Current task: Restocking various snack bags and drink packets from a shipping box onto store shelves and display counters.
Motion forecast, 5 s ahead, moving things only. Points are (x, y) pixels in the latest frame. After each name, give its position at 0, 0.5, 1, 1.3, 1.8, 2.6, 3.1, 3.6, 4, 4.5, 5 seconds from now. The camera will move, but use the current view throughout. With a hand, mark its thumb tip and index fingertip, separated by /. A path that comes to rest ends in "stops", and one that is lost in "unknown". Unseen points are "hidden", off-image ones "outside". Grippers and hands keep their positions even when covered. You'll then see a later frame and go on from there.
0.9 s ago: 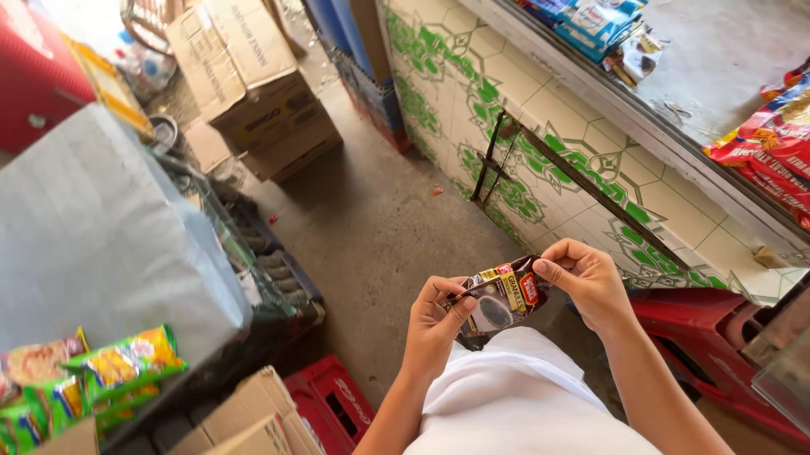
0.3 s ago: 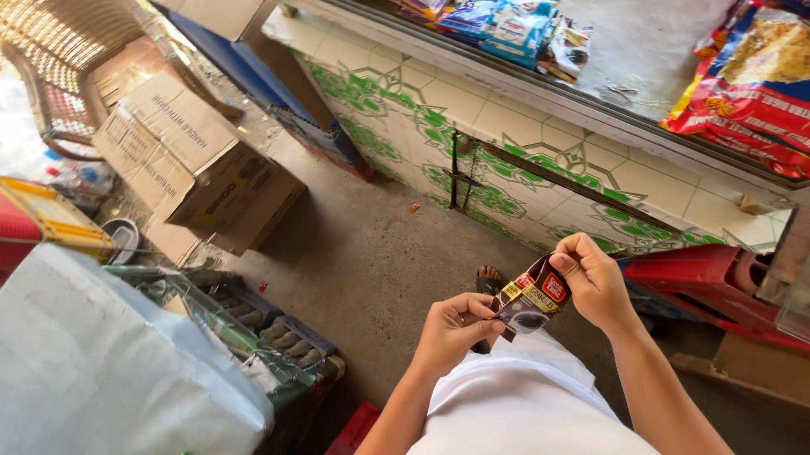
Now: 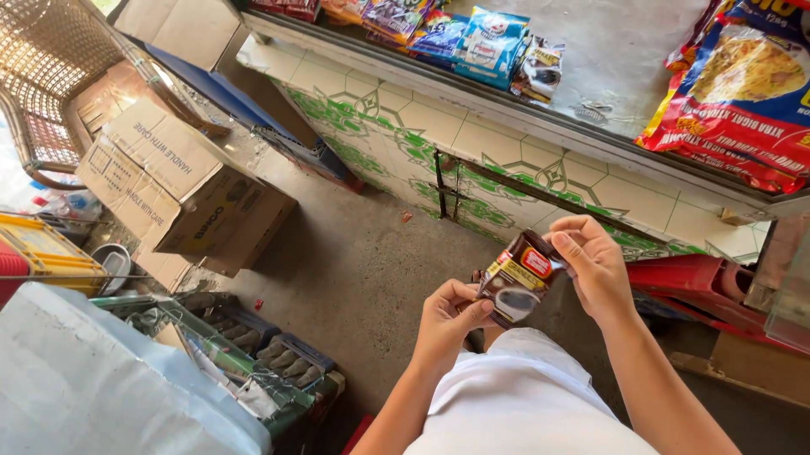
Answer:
brown coffee sachet: (520, 279) (558, 180) (609, 80) (599, 86) (595, 81) (580, 64) (580, 64) (580, 64) hidden hidden hidden
left hand: (487, 302)/(478, 300) (496, 241)/(492, 230) (482, 229)/(482, 227) (484, 224)/(486, 222) (485, 224)/(487, 222) (463, 247)/(464, 245) (443, 292)/(444, 289) (389, 347)/(390, 340) (392, 447)/(392, 438) outside outside
right hand: (557, 238)/(555, 232) (576, 182)/(581, 157) (630, 66)/(627, 59) (613, 74)/(629, 61) (580, 96)/(608, 72) (586, 95)/(626, 70) (508, 241)/(509, 237) (453, 359)/(447, 338) (484, 409)/(476, 390) outside/(454, 448) outside

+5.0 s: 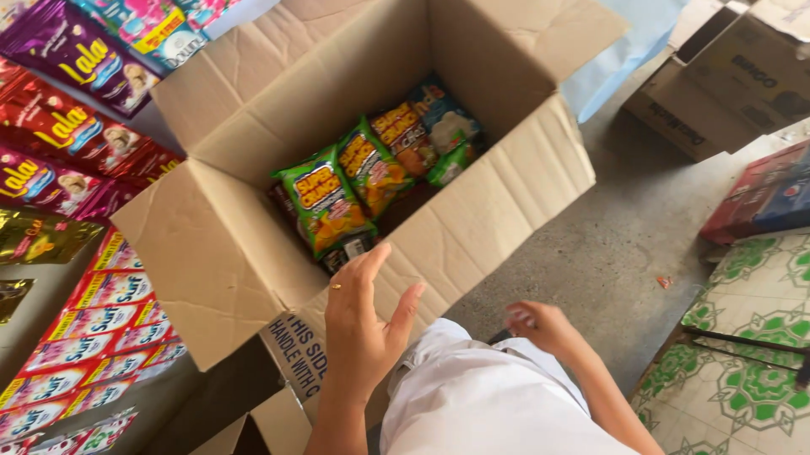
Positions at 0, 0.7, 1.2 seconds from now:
left hand: (420, 286)/(387, 248) (330, 284)/(312, 257) (309, 286)/(314, 277)
right hand: (513, 322)/(510, 308) (584, 170)/(584, 167) (468, 107)/(463, 93)

